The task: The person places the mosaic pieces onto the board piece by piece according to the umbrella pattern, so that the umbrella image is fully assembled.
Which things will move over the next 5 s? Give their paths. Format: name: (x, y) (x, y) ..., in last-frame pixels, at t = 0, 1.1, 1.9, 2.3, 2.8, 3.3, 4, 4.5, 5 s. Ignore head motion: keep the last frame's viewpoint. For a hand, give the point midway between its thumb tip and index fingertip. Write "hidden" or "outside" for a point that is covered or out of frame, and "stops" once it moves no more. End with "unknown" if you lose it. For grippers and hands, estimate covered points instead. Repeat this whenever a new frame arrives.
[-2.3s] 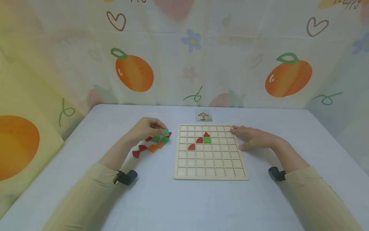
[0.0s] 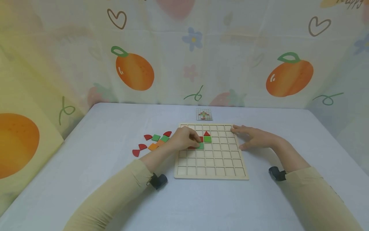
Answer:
orange square tile: (153, 147) (153, 147) (153, 147) (153, 147) (153, 148) (153, 147) (153, 147) (156, 141) (175, 141)
left hand: (197, 144) (178, 126) (150, 142) (148, 145) (148, 147) (148, 146) (148, 146) (153, 141) (171, 139)

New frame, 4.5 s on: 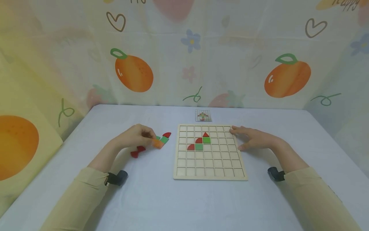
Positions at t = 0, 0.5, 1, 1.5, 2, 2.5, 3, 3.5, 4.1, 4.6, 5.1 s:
orange square tile: (156, 142) (174, 142) (191, 138) (206, 142) (207, 146) stops
left hand: (153, 142) (170, 140) (187, 137) (201, 141) (203, 144) (203, 145) (203, 145) (188, 132) (152, 124) (146, 133) (144, 137)

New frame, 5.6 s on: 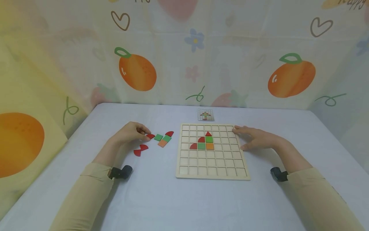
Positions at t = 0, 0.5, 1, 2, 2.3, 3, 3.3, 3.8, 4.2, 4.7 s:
green square tile: (159, 137) (159, 137) (159, 137) (163, 129) (176, 129) (208, 137) (216, 143) (218, 146) stops
left hand: (147, 136) (147, 136) (154, 134) (160, 129) (173, 128) (204, 136) (212, 140) (214, 144) stops

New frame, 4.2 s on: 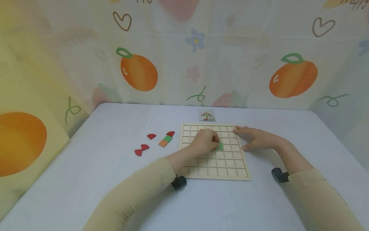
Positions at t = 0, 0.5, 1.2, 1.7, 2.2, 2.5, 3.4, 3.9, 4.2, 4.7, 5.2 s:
left hand: (216, 144) (216, 144) (208, 126) (171, 114) (148, 120) (146, 128) (149, 134) (149, 135) (149, 135) (149, 135) (154, 131)

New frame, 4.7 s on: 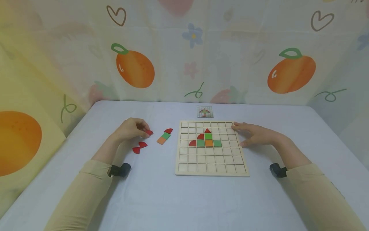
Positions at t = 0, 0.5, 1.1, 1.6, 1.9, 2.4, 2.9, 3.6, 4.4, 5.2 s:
red quarter-circle tile: (149, 132) (153, 131) (176, 131) (200, 128) (212, 128) (217, 134) stops
left hand: (146, 133) (151, 129) (174, 128) (196, 125) (208, 125) (214, 130) (213, 133) (214, 135) (214, 134) (200, 121)

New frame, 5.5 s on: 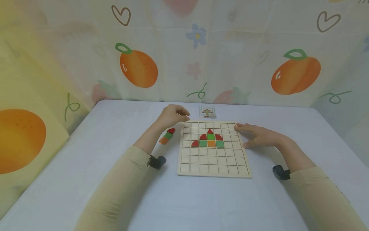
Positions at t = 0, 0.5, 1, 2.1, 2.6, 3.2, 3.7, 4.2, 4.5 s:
red quarter-circle tile: (171, 131) (171, 131) (172, 130) (173, 130) (173, 130) (173, 129) (173, 129) (179, 127) (188, 127)
left hand: (186, 117) (170, 124) (169, 128) (169, 131) (169, 130) (170, 130) (170, 129) (175, 125) (185, 124)

